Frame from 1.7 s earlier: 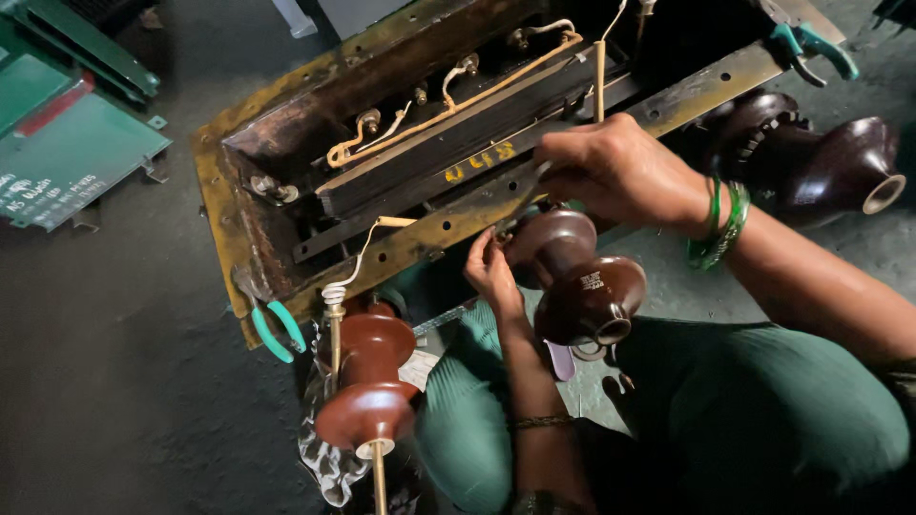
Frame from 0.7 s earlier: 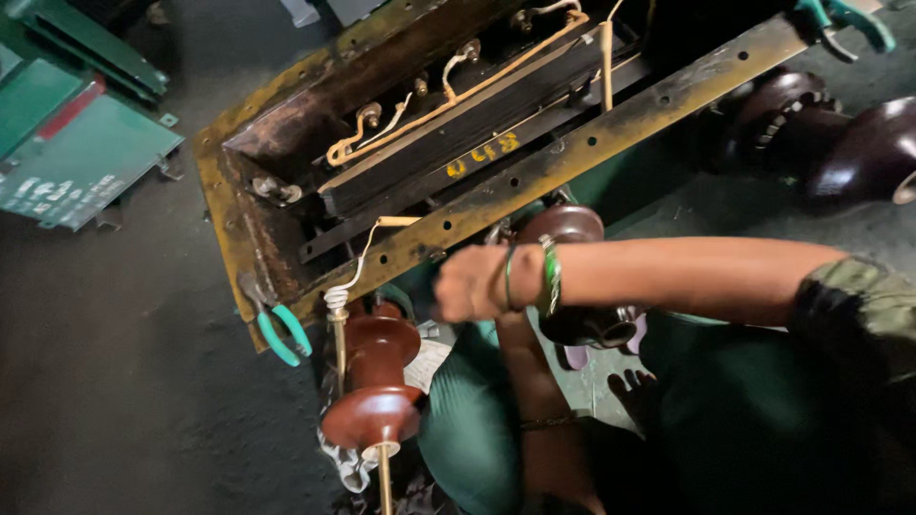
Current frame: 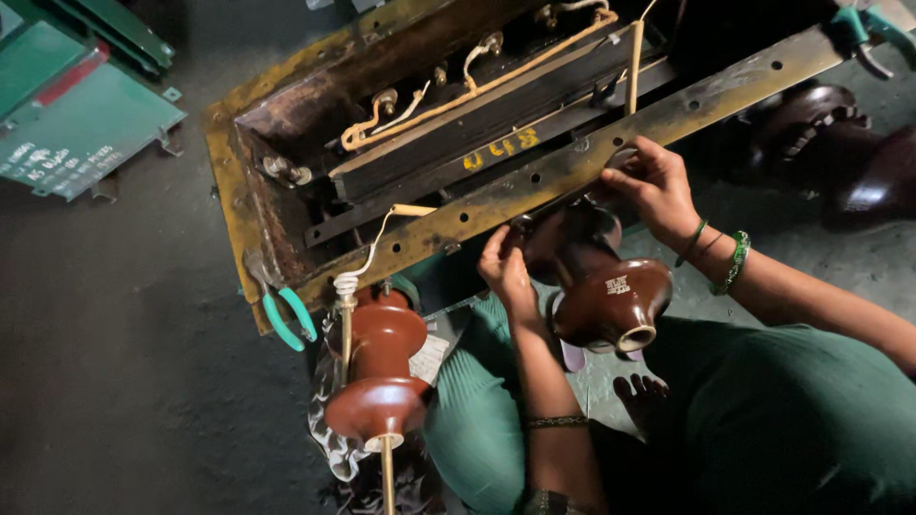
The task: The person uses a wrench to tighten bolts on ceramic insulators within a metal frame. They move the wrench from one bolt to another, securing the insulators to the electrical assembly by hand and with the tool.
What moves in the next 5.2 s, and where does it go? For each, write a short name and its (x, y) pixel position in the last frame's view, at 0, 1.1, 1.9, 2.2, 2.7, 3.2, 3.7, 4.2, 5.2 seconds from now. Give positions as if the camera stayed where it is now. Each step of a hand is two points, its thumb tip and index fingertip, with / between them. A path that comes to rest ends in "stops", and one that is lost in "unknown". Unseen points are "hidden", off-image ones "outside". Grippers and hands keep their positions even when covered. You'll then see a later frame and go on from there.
steel open-ended wrench: (575, 192) (699, 158) (661, 191) (666, 189) (661, 187) (649, 195) (639, 206) (637, 213) (636, 234)
left hand: (518, 239)/(509, 223) (516, 215)/(502, 230) (506, 220)/(499, 232) (497, 223)/(500, 235) (496, 225)/(504, 234) (495, 224)/(503, 234) (505, 219)/(507, 233) (509, 219)/(508, 236) (524, 209)/(518, 225)
right hand: (605, 178)/(607, 163) (745, 134)/(762, 130) (705, 170)/(707, 135) (720, 162)/(720, 138) (720, 154)/(728, 142) (709, 153)/(721, 151) (693, 158)/(702, 164) (690, 162)/(699, 171) (700, 159)/(709, 168)

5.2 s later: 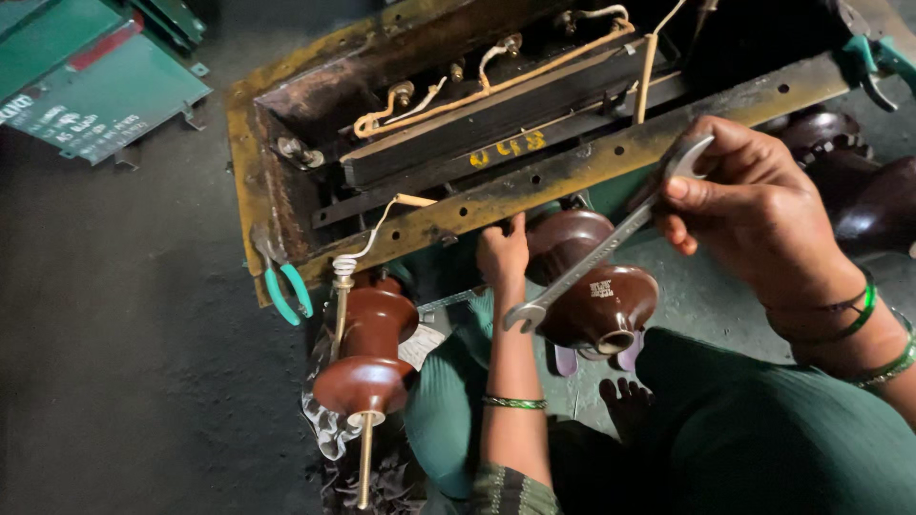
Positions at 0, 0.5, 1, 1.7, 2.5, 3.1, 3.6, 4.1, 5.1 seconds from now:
steel open-ended wrench: (610, 245) (612, 242) (608, 224) (562, 198) (482, 249) (567, 198) (568, 197) (509, 227) (585, 197)
left hand: (521, 213)/(515, 229) (511, 218)/(508, 236) (512, 216)/(507, 236) (513, 234)/(516, 230) (520, 246)/(516, 232) (520, 243)/(515, 228) stops
right hand: (673, 177)/(682, 187) (674, 177)/(682, 180) (662, 180)/(669, 173) (594, 176)/(601, 165) (468, 310)/(431, 296) (609, 183)/(612, 171) (606, 179)/(608, 167) (516, 258)/(501, 224) (624, 179)/(627, 165)

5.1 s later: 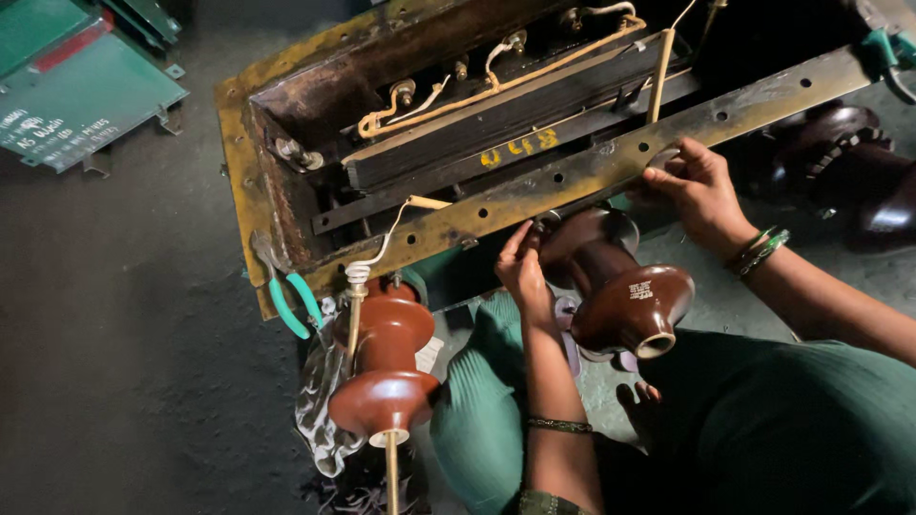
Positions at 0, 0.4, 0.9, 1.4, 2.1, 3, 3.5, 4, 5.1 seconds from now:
steel open-ended wrench: (608, 192) (608, 202) (499, 237) (582, 183) (582, 198) (531, 244) (598, 194) (521, 250) (506, 245)
right hand: (649, 172)/(651, 158) (656, 186)/(659, 175) (534, 260)/(517, 234) (614, 174)/(613, 156) (626, 177)/(631, 168) (524, 308)/(502, 304) (640, 177)/(643, 164) (528, 303)/(530, 298) (558, 256)/(525, 239)

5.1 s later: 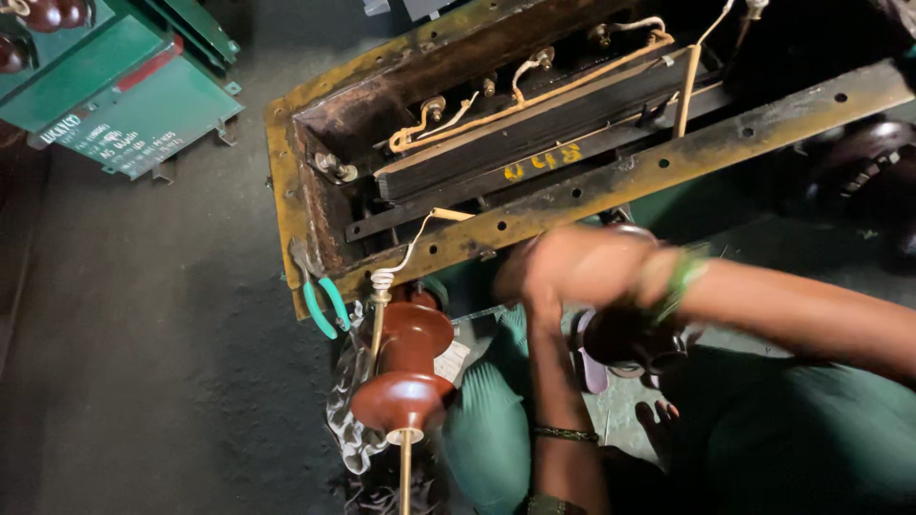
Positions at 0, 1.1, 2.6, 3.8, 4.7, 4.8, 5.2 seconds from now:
steel open-ended wrench: (518, 260) (624, 205) (614, 213) (531, 254) (732, 214) (734, 220) (800, 241)
left hand: (556, 250)/(557, 235) (556, 253)/(553, 237) (557, 252)/(554, 237) (541, 251)/(537, 237) (538, 256)/(545, 239) (536, 255)/(545, 236) (539, 243)/(539, 237)
right hand: (569, 273)/(537, 255) (673, 182)/(680, 175) (657, 190)/(664, 182) (537, 329)/(488, 305) (820, 161)/(847, 149) (820, 164)/(848, 162) (871, 207)/(877, 185)

